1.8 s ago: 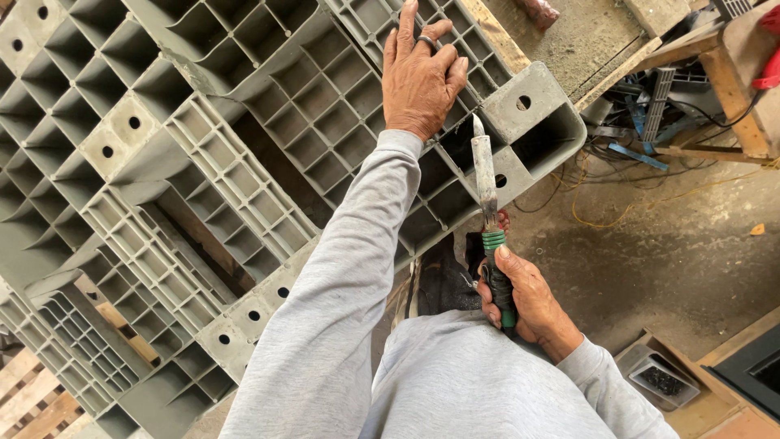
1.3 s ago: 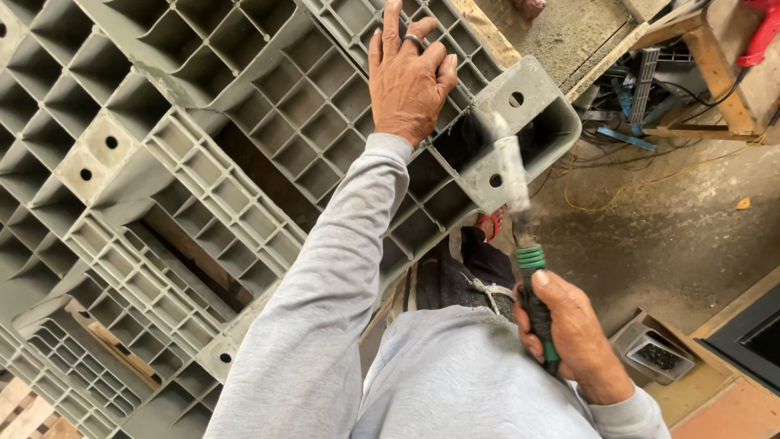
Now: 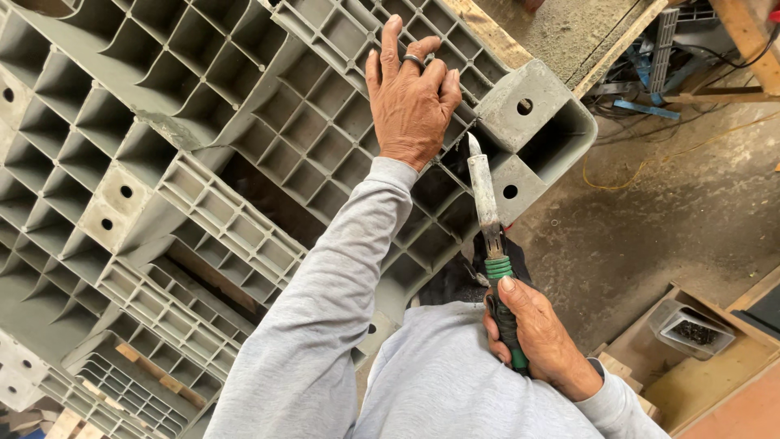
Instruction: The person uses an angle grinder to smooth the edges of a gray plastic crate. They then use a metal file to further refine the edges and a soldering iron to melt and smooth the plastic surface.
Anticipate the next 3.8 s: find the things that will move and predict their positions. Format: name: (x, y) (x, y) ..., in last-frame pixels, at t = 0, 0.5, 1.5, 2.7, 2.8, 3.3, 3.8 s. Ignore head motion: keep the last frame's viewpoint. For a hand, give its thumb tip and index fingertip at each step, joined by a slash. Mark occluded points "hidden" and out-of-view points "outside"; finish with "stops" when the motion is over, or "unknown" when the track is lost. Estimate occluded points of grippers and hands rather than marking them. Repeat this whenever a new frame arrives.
soldering iron with green and black handle: (495, 251) (494, 251) (493, 250) (494, 249) (494, 249) (495, 248) (620, 264)
right hand: (508, 278)/(490, 306) (507, 275)/(491, 307) (507, 275)/(491, 307) (509, 272)/(493, 308) (510, 273)/(494, 307) (511, 271)/(495, 306) (634, 306)/(632, 318)

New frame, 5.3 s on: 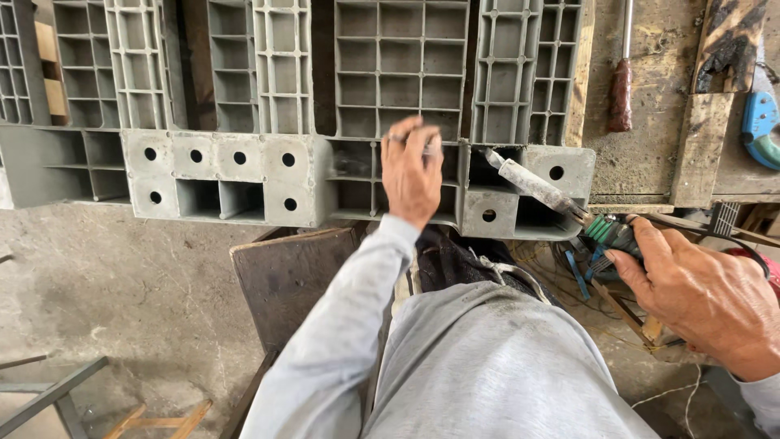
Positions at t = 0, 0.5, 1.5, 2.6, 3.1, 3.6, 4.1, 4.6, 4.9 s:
left hand: (438, 136)/(433, 132) (466, 112)/(472, 127) (486, 121)/(479, 125) (508, 102)/(483, 85) (513, 100)/(504, 106) (518, 92)/(485, 122) (514, 92)/(484, 124) (509, 90)/(499, 113) (509, 89)/(500, 102)
right hand: (617, 263)/(645, 223) (617, 255)/(648, 225) (621, 253)/(655, 224) (614, 265)/(652, 237) (610, 262)/(643, 243) (601, 258)/(635, 246) (604, 255)/(642, 234) (605, 251)/(639, 238) (605, 253)/(639, 246)

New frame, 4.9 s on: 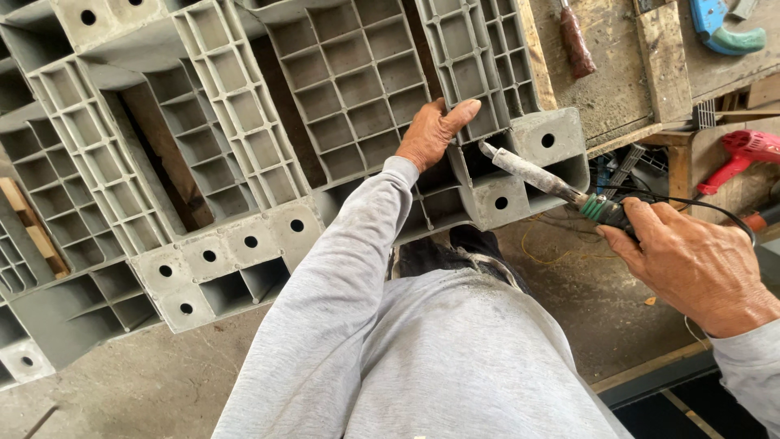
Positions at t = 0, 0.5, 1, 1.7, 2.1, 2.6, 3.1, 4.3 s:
left hand: (475, 106)/(465, 113) (473, 104)/(465, 104) (470, 110)/(465, 113) (464, 107)/(439, 147) (464, 109)/(438, 148) (464, 105)/(445, 141) (461, 103)/(440, 136) (459, 92)/(447, 107)
right hand: (610, 238)/(638, 223) (609, 242)/(639, 227) (617, 239)/(647, 224) (627, 235)/(651, 209) (625, 239)/(652, 214) (623, 231)/(654, 220) (615, 232)/(647, 226) (619, 229)/(648, 209)

